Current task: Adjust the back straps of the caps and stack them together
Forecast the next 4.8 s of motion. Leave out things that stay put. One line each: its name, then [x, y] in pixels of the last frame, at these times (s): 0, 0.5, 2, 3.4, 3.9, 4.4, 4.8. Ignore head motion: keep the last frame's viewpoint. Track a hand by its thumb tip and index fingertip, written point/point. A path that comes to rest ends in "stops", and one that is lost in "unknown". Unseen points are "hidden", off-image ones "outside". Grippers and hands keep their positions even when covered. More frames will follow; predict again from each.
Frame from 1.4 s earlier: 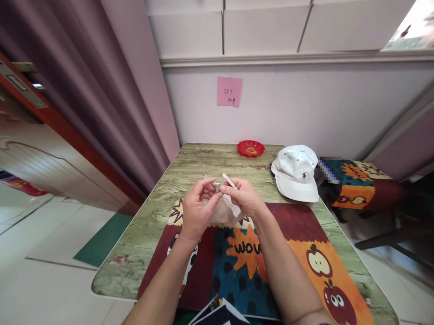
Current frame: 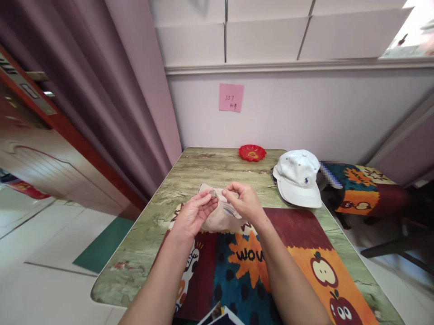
left hand: [212, 198]/[211, 192] [215, 198]/[215, 192] [218, 199]/[219, 196] stops
right hand: [225, 191]/[225, 198] [226, 194]/[228, 201] [228, 199]/[227, 202] [228, 202]/[229, 205] [225, 199]/[226, 202] [232, 199]/[231, 200] [229, 201]/[227, 203]

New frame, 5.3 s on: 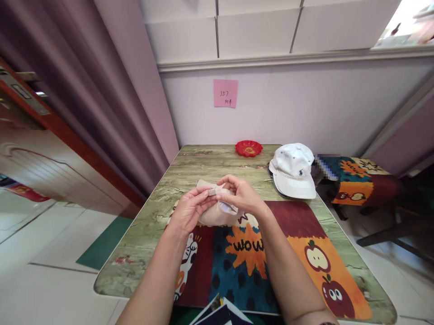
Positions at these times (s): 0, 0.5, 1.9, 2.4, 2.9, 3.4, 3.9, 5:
left hand: [212, 192]/[211, 190] [209, 187]/[207, 188] [203, 185]/[201, 186] [214, 192]/[210, 193] [210, 189]/[206, 192] [210, 190]/[206, 192] [214, 192]/[208, 191] [210, 201]/[210, 203]
right hand: [216, 197]/[217, 187] [213, 194]/[212, 191] [230, 203]/[222, 192] [224, 200]/[219, 193] [222, 195]/[219, 189] [219, 195]/[216, 193] [217, 195]/[216, 193] [224, 200]/[223, 202]

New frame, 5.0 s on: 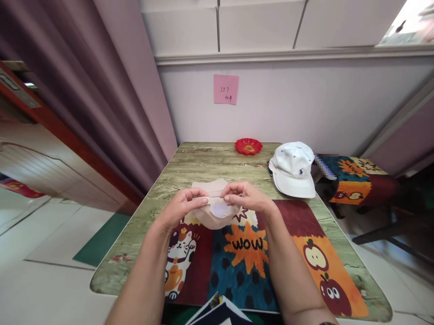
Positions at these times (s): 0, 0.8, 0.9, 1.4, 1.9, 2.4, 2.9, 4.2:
beige baseball cap: [215, 205] [215, 204] [216, 204] [218, 203] [222, 192] [223, 184] [221, 177] [310, 123]
left hand: [209, 200]/[209, 202] [208, 200]/[208, 200] [209, 202]/[208, 201] [208, 200]/[205, 206] [200, 157]/[214, 164] [199, 156]/[222, 157] [190, 160]/[216, 152] [236, 212]/[237, 216]
right hand: [224, 199]/[223, 201] [232, 200]/[226, 193] [235, 209]/[228, 194] [237, 200]/[236, 198] [249, 175]/[237, 174] [260, 166]/[240, 164] [264, 154]/[241, 150] [318, 153]/[319, 149]

